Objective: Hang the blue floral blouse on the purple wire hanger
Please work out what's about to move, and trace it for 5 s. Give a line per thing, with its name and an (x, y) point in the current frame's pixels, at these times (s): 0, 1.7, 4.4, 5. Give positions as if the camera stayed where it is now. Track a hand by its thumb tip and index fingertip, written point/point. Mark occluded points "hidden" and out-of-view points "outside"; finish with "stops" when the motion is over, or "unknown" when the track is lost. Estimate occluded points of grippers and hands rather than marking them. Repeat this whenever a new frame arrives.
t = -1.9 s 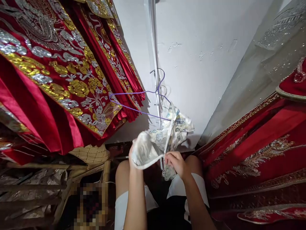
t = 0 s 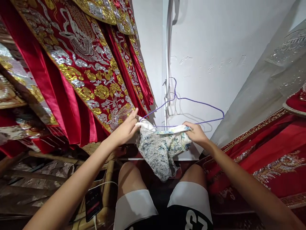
blue floral blouse: (162, 147) (164, 145) (159, 137) (161, 137)
purple wire hanger: (178, 109) (177, 107) (165, 105) (165, 105)
left hand: (140, 126)/(139, 129) (149, 114)/(150, 117) (154, 156)/(155, 149) (141, 152)/(136, 150)
right hand: (186, 132)/(183, 132) (190, 127)/(193, 114) (168, 153)/(169, 158) (168, 159)/(167, 163)

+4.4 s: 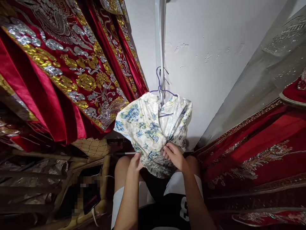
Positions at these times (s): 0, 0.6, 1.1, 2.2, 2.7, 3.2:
blue floral blouse: (154, 131) (156, 131) (160, 124) (155, 128) (161, 131) (168, 155)
left hand: (149, 150)/(150, 142) (136, 146)/(131, 144) (163, 150)/(162, 154) (154, 102)/(153, 105) (128, 132)/(134, 132) (166, 143)/(165, 133)
right hand: (163, 147)/(164, 151) (163, 152)/(163, 156) (163, 126)/(162, 130) (161, 113)/(162, 118) (164, 144)/(165, 150) (167, 131)/(158, 141)

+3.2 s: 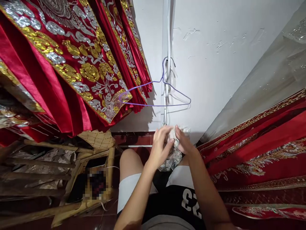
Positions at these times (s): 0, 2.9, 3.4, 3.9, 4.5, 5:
blue floral blouse: (173, 150) (172, 115) (132, 161) (163, 124) (163, 124) (166, 130)
purple wire hanger: (158, 91) (143, 78) (139, 116) (174, 84) (178, 86) (168, 95)
left hand: (171, 138)/(170, 128) (143, 84)/(136, 95) (169, 99)/(171, 104) unknown
right hand: (172, 126)/(162, 136) (230, 95)/(183, 98) (169, 133)/(168, 110) (189, 107)/(199, 83) (191, 107)/(198, 84) (178, 130)/(172, 115)

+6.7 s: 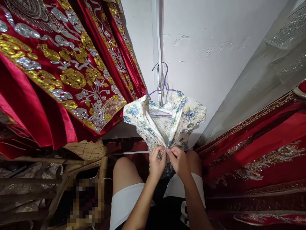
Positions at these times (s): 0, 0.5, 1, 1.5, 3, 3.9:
blue floral blouse: (164, 125) (160, 126) (163, 132) (160, 126) (158, 145) (166, 134)
left hand: (165, 151)/(166, 151) (171, 155)/(171, 158) (163, 107)/(165, 107) (121, 122)/(123, 125) (141, 142)/(134, 152) (139, 103)/(143, 104)
right hand: (166, 150)/(169, 157) (171, 98)/(171, 105) (164, 107)/(165, 113) (167, 145)/(167, 152) (168, 107)/(167, 109) (197, 113)/(203, 99)

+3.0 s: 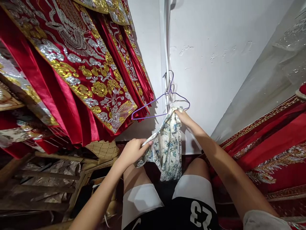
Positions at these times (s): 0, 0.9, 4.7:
blue floral blouse: (166, 146) (174, 136) (166, 138)
purple wire hanger: (164, 103) (175, 101) (166, 103)
left hand: (151, 142)/(145, 152) (149, 107)/(153, 108) unknown
right hand: (175, 110)/(174, 112) (203, 115)/(209, 101) (173, 155)/(171, 166)

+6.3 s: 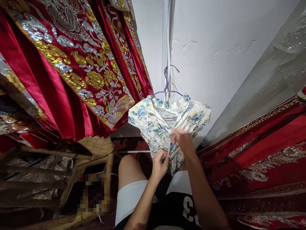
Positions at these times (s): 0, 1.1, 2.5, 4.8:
blue floral blouse: (167, 127) (160, 122) (171, 148) (174, 126)
purple wire hanger: (167, 99) (167, 99) (167, 99) (164, 84)
left hand: (170, 155)/(168, 158) (124, 101)/(128, 101) (164, 145)/(164, 148) (143, 97)/(142, 98)

